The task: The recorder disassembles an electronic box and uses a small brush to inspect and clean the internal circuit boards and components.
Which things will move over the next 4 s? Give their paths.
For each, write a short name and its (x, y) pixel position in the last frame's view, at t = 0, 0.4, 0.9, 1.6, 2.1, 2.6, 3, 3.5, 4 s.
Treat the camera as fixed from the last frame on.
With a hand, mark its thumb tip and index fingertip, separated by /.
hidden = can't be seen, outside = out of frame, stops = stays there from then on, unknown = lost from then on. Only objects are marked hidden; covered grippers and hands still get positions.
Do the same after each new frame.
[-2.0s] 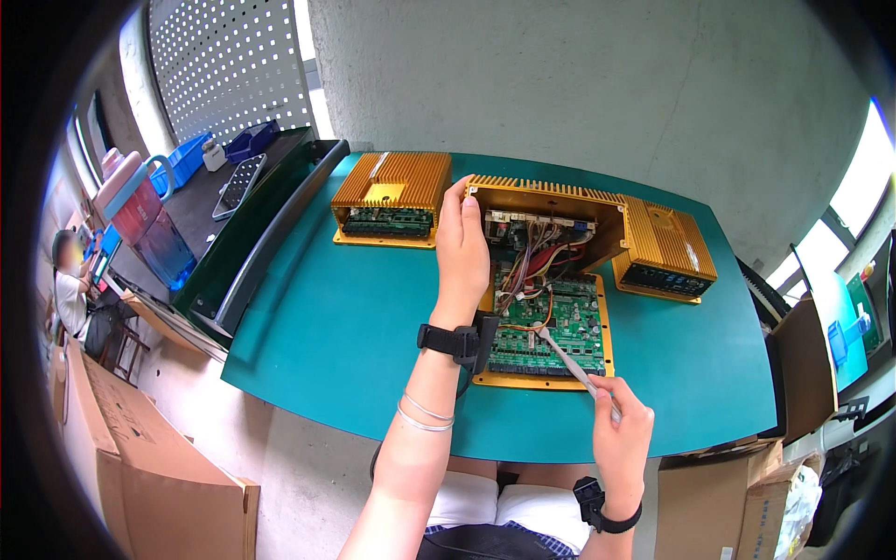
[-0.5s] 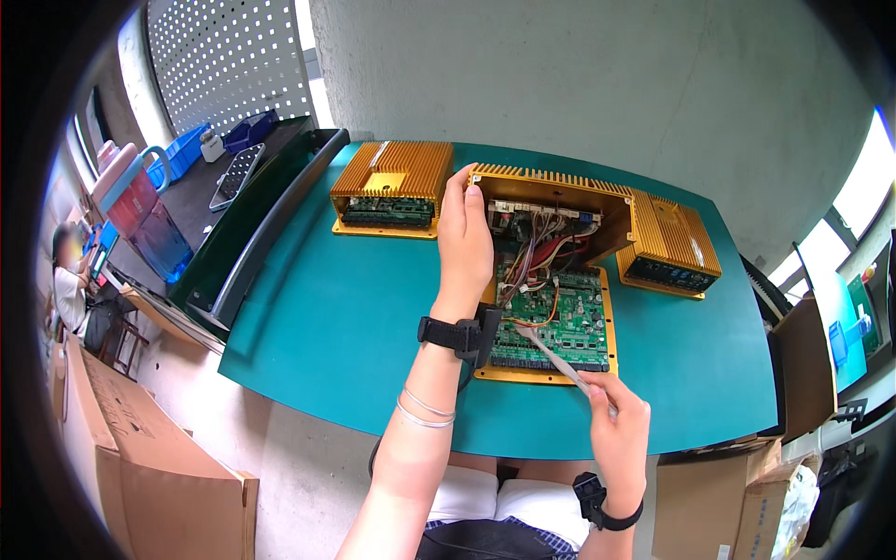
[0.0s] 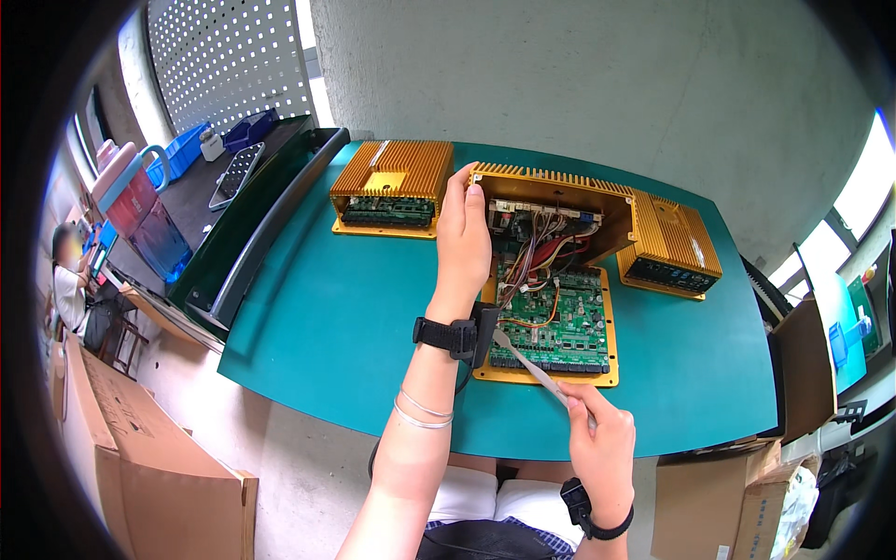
small grey cleaning brush: (540, 375) (572, 367) (588, 360) (568, 340) (549, 349) (538, 369) (530, 374) (519, 392) (529, 392)
right hand: (577, 399)/(567, 392) (611, 391)/(602, 382) (621, 384)/(612, 374) (597, 367)/(589, 353) (572, 384)/(570, 359) (563, 413)/(561, 382) (555, 420)/(555, 388) (549, 424)/(542, 401) (566, 408)/(555, 398)

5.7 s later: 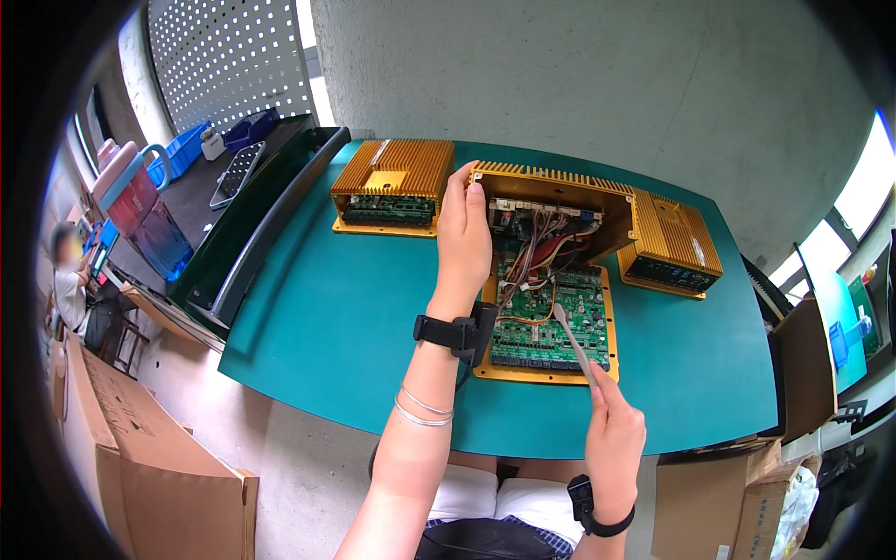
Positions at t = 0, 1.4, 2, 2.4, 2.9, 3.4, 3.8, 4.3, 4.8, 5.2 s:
small grey cleaning brush: (580, 353) (529, 366) (521, 391) (586, 370) (607, 350) (589, 301) (584, 302) (574, 291) (560, 321) (581, 286)
right hand: (602, 396)/(602, 370) (552, 419)/(549, 377) (553, 423)/(545, 400) (622, 411)/(612, 398) (666, 367)/(648, 363) (632, 286)/(615, 297) (629, 286)/(612, 294) (607, 289)/(589, 291) (605, 310)/(585, 313) (613, 285)/(594, 287)

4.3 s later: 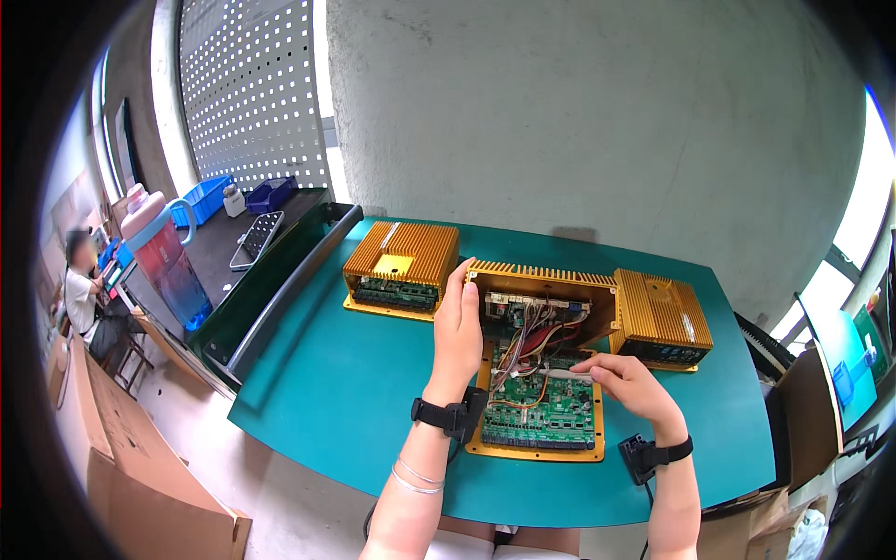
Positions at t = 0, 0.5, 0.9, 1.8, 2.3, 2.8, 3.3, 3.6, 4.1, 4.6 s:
small grey cleaning brush: (563, 374) (548, 402) (569, 369) (581, 364) (576, 376) (557, 397) (559, 396) (557, 396) (548, 379) (558, 388)
right hand: (594, 372)/(578, 373) (590, 391)/(572, 395) (599, 368)/(582, 369) (619, 363)/(606, 361) (612, 377)/(598, 376) (594, 394)/(580, 394) (597, 389)/(582, 391) (600, 381)/(587, 386) (593, 382)/(581, 376) (601, 388)/(593, 386)

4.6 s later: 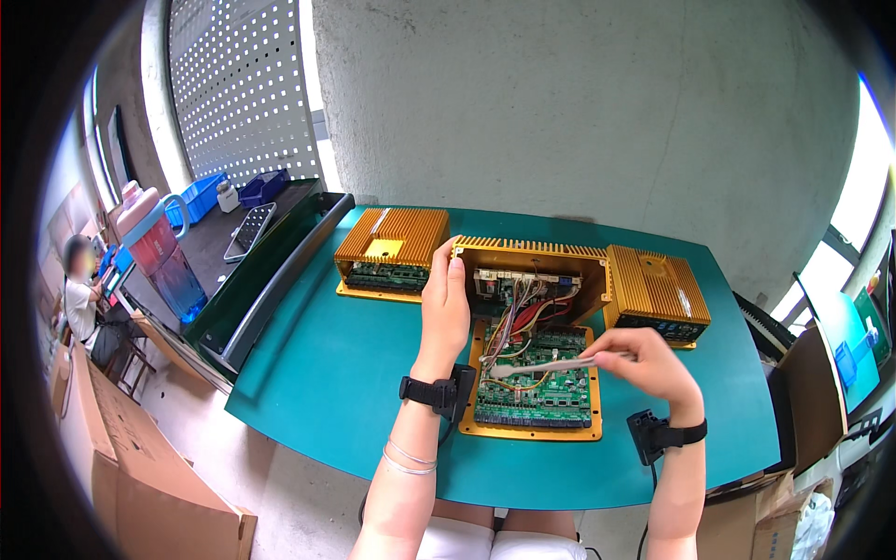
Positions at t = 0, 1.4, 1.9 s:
small grey cleaning brush: (552, 365) (626, 316) (614, 319)
right hand: (596, 364)/(588, 362) (656, 298)/(648, 307) (649, 297)/(641, 311)

